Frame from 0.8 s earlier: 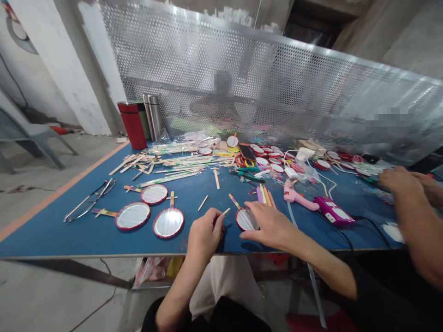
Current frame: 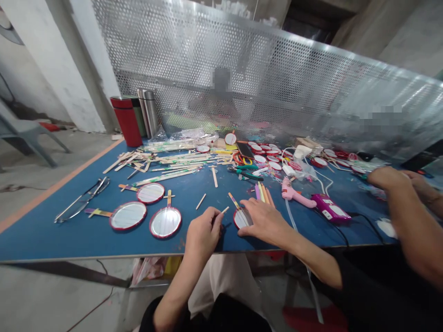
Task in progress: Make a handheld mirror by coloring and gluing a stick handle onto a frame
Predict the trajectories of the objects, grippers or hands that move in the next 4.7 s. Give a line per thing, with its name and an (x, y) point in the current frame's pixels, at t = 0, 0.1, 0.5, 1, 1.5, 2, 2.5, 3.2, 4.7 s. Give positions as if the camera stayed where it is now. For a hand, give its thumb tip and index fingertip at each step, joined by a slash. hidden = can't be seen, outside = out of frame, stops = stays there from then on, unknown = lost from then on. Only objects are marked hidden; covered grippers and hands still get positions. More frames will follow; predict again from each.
right hand: (238, 232)/(241, 208) (238, 232)/(241, 209) (237, 233)/(241, 211) (241, 236)/(244, 206) (246, 237)/(243, 202) (245, 241)/(242, 204) (239, 235)/(239, 212) (239, 235)/(239, 210) (237, 229)/(240, 211)

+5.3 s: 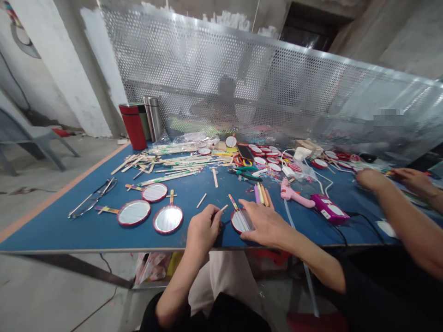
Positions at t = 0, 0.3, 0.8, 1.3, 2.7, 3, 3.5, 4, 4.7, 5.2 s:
round red-rimmed mirror: (242, 221) (244, 221) (252, 220) (247, 194) (234, 199) (231, 197) (236, 201) (251, 209) (247, 208) (246, 206)
short thin wooden stick: (224, 208) (224, 209) (224, 209) (224, 209) (242, 237) (242, 240) (241, 237) (243, 240) stops
left hand: (220, 212)/(221, 219) (220, 212)/(220, 219) (221, 212)/(221, 219) (220, 212)/(220, 219) (236, 235)/(239, 239) (237, 236)/(238, 242) (236, 232)/(237, 238) unknown
right hand: (242, 236)/(239, 202) (244, 233)/(239, 201) (251, 233)/(248, 198) (243, 203)/(247, 179) (237, 206)/(239, 180) (235, 204)/(234, 178) (238, 208)/(239, 183) (247, 217)/(249, 187) (248, 211)/(248, 191) (248, 208)/(246, 192)

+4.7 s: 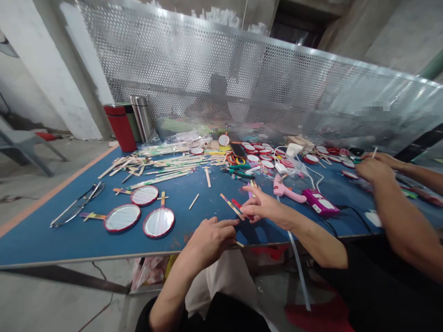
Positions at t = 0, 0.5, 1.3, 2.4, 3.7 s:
round red-rimmed mirror: (239, 207) (238, 205) (249, 206) (256, 215) (256, 215)
pink hot glue gun: (283, 190) (283, 190) (283, 190) (283, 190) (296, 187)
right hand: (239, 210)/(240, 189) (239, 207)/(238, 190) (247, 211)/(250, 187) (293, 219)/(283, 219) (298, 197)/(295, 191)

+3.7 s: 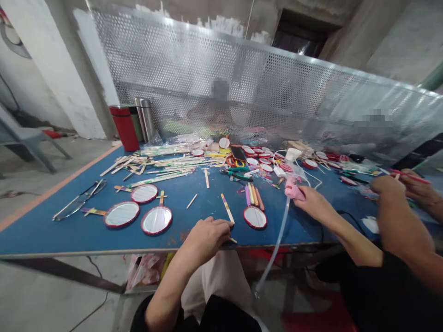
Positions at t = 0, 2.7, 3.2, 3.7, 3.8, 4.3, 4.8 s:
short thin wooden stick: (233, 240) (229, 248) stops
pink hot glue gun: (292, 190) (245, 212) (245, 212) (246, 213) (246, 213) (247, 215) (250, 217)
left hand: (229, 236)/(229, 239) (226, 246)/(227, 246) stops
right hand: (295, 200)/(292, 195) (246, 219)/(240, 222) unknown

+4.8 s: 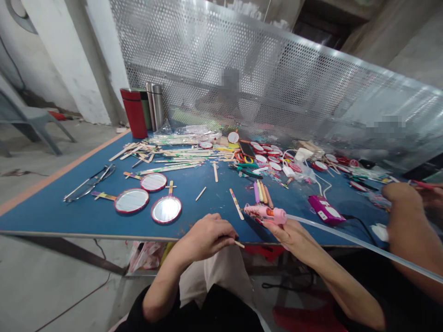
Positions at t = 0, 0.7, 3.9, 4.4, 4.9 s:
pink hot glue gun: (269, 215) (268, 213) hidden (279, 225) (276, 216)

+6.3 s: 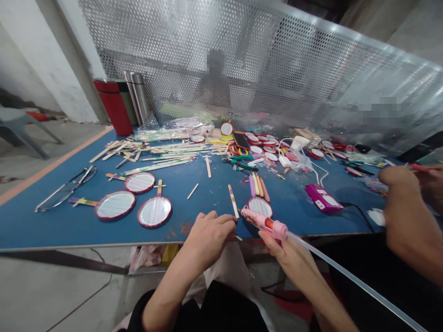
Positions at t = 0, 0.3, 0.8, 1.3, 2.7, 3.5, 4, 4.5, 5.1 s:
right hand: (260, 230)/(259, 237) (259, 227)/(256, 232) (258, 225)/(256, 232) (256, 223)/(256, 231) (262, 233)/(259, 242) (263, 228)/(262, 240) (262, 226)/(268, 250) (261, 228)/(269, 256) (263, 227)/(279, 260)

